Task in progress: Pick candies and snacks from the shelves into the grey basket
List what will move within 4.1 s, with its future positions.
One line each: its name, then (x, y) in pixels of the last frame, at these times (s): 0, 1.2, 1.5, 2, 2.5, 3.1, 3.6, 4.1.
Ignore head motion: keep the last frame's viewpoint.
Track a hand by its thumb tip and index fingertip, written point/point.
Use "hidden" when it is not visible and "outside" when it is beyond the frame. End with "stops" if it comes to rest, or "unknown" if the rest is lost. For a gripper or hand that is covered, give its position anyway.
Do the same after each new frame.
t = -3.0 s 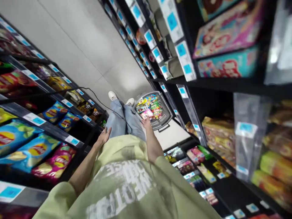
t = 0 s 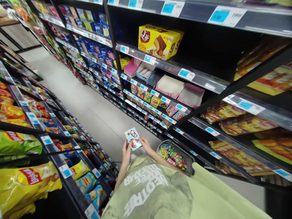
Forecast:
light blue chocolate snack box: (133, 139) (143, 138) stops
left hand: (131, 142)/(128, 138) (140, 149)/(137, 140) (140, 149)/(137, 140) (140, 149)/(137, 140) (140, 149)/(137, 140) (141, 150)/(138, 141) (140, 149)/(138, 141) (137, 147)/(136, 143)
right hand: (138, 138)/(137, 141) (149, 136)/(140, 137) (148, 136)/(140, 137) (149, 135)/(140, 137) (149, 136)/(140, 137) (150, 137)/(142, 138) (148, 137)/(142, 137) (147, 137)/(142, 137)

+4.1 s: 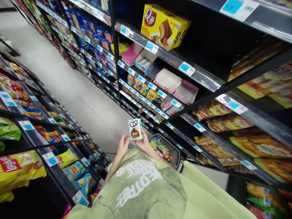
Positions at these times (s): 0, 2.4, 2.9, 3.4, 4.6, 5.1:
light blue chocolate snack box: (136, 129) (137, 132) (138, 135) (137, 135) (139, 135) (165, 114)
left hand: (129, 138)/(129, 134) (129, 139)/(128, 133) (131, 140)/(131, 136) (131, 140)/(130, 136) (132, 140)/(131, 135) (136, 143)/(138, 141)

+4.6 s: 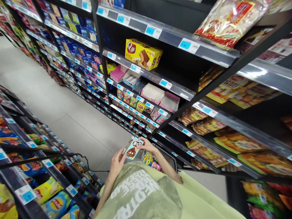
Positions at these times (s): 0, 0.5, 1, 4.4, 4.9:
light blue chocolate snack box: (133, 148) (156, 124) (153, 115) hidden hidden
left hand: (125, 154)/(125, 149) (130, 157)/(132, 155) (131, 140)/(132, 139) (140, 110)/(139, 106) (139, 113)/(138, 109)
right hand: (137, 147)/(138, 142) (157, 128)/(161, 127) (154, 117)/(157, 116) (147, 114)/(146, 111) (150, 116)/(149, 112)

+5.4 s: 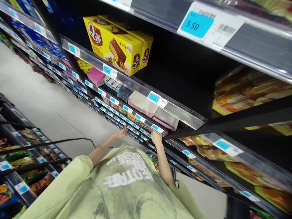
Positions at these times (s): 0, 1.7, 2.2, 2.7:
right hand: (153, 131)/(153, 129) (120, 169)/(122, 166) (122, 179)/(124, 175) (142, 195)/(144, 190)

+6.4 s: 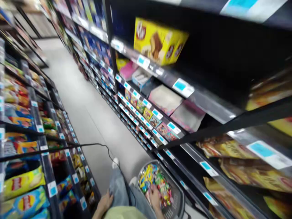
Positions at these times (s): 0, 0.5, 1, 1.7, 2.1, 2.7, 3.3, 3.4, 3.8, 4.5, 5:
blue wrapped lollipop: hidden hidden (121, 164) (107, 159) (101, 162) (103, 162) (101, 163) (101, 163) (103, 165) (105, 165) (108, 165)
left hand: (114, 193)/(111, 189) (130, 172)/(132, 166) (119, 162)/(124, 157) (107, 162)/(114, 153) (104, 163)/(110, 157) (104, 165)/(109, 158) (103, 163)/(110, 155) (102, 164)/(110, 155) (100, 169)/(110, 160) (102, 174)/(111, 161) (103, 172)/(114, 157)

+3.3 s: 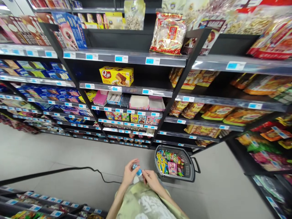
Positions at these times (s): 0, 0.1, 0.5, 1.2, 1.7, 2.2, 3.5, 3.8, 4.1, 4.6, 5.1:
blue wrapped lollipop: (137, 169) (137, 169) (140, 168) (143, 162) (144, 161) (141, 159) (139, 156) (139, 156) (138, 157) (139, 155) (141, 157)
left hand: (139, 166)/(138, 160) (139, 167)/(138, 160) (141, 169)/(140, 162) (147, 165)/(144, 157) (146, 165)/(143, 154) (142, 162)/(138, 153) (142, 159)/(138, 155) (142, 160)/(138, 156) (142, 161)/(139, 159) (143, 160)/(142, 159) (144, 160)/(144, 160)
right hand: (142, 170)/(143, 180) (142, 170)/(143, 180) (144, 168)/(144, 178) (144, 170)/(143, 176) (146, 168)/(144, 172) (145, 167)/(144, 170) (145, 165)/(143, 171) (145, 166)/(142, 173) (144, 168)/(139, 173) (144, 166)/(141, 172) (144, 167)/(142, 170)

